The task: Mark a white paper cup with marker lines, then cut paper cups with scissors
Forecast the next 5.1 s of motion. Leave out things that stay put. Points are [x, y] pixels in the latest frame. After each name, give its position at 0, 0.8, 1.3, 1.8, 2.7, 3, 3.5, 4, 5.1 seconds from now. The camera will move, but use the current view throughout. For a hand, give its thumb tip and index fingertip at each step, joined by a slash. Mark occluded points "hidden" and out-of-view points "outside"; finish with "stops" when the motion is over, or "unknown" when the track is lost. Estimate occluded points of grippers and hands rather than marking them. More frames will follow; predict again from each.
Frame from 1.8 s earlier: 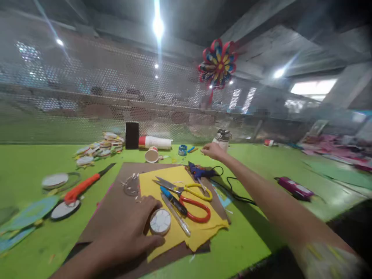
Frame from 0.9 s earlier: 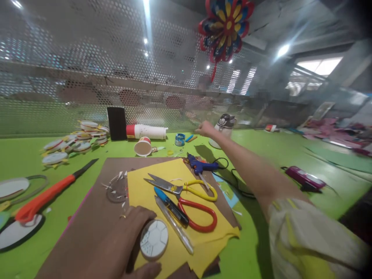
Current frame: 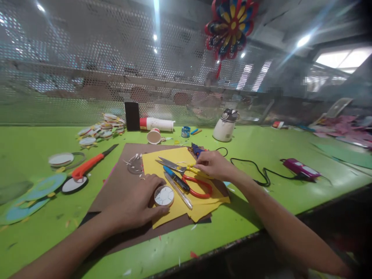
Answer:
blue and black marker pen: [177, 179] [177, 179] [177, 177] [198, 162] [186, 162] [190, 164] [184, 165] [183, 177] [184, 172]
left hand: [167, 205]/[164, 194] [168, 205]/[165, 194] [167, 207]/[166, 193] [167, 207]/[167, 189] [163, 210]/[167, 185] [164, 209]/[167, 186] [166, 206]/[168, 190] stops
right hand: [195, 165]/[197, 169] [184, 186]/[182, 189] [182, 181]/[176, 175] [209, 171]/[203, 166] [184, 164]/[182, 160] [190, 164]/[186, 162] [184, 163]/[182, 167] [183, 171]/[183, 176] [184, 166]/[185, 172]

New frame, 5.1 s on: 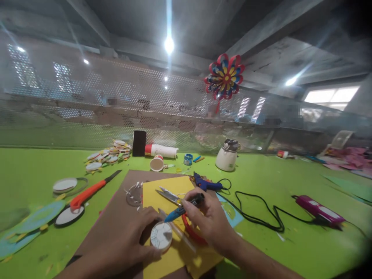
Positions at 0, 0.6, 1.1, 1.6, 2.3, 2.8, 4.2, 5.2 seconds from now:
blue and black marker pen: [184, 208] [190, 211] [191, 215] [190, 216] [195, 210] [188, 213] [178, 221] [182, 221]
right hand: [183, 202]/[184, 208] [190, 214]/[189, 210] [188, 209]/[190, 215] [188, 210]/[190, 214] [191, 206]/[193, 210] [185, 214]/[185, 214] [176, 225]/[175, 223] [180, 226]/[178, 220]

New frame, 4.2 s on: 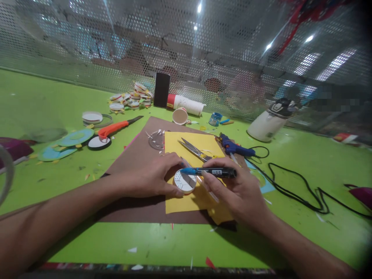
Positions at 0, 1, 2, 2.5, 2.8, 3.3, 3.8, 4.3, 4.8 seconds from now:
blue and black marker pen: [208, 171] [215, 173] [280, 120] [245, 112] [234, 110] [223, 107] [210, 133] [217, 127] [213, 127]
small blue paint jar: [215, 119] [215, 119] [215, 119] [215, 119] [216, 117] [217, 113] [202, 138] stops
right hand: [205, 175]/[205, 173] [211, 177]/[209, 170] [275, 115]/[275, 117] unknown

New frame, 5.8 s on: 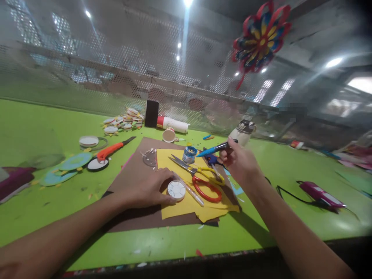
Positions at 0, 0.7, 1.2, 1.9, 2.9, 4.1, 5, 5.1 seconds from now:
blue and black marker pen: [216, 149] [200, 168] [195, 173] [194, 175] [200, 172] [194, 179] stops
right hand: [226, 135]/[227, 146] [207, 160]/[201, 164] [198, 172]/[195, 172] [197, 174]/[195, 173] [204, 169]/[202, 170] [194, 179]/[194, 179] stops

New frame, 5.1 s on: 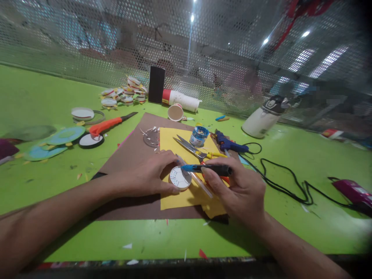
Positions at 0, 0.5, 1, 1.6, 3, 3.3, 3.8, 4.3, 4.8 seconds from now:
blue and black marker pen: [206, 169] [204, 173] [210, 171] [208, 169] [206, 171] [220, 169] [210, 171] [203, 173] [202, 172]
right hand: [205, 169]/[206, 169] [203, 178]/[203, 175] [209, 170]/[209, 169] [207, 169]/[208, 167] [204, 172]/[205, 171] [217, 168]/[219, 167] [211, 169]/[211, 169] [203, 172]/[202, 171] [202, 172]/[202, 170]

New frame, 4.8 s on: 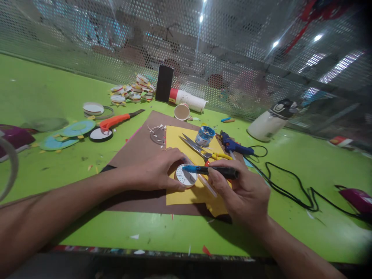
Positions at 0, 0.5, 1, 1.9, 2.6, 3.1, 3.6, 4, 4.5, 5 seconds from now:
blue and black marker pen: [210, 170] [219, 167] [212, 169] [209, 169] [216, 168] [212, 169] [210, 172] [221, 169] [214, 169] [214, 168]
right hand: [210, 170]/[210, 169] [219, 168]/[219, 162] [213, 169]/[212, 168] [211, 167]/[209, 166] [217, 167]/[217, 165] [214, 167]/[212, 166] [209, 172]/[208, 172] [222, 166]/[223, 165] [214, 167]/[213, 165] [212, 165]/[215, 168]

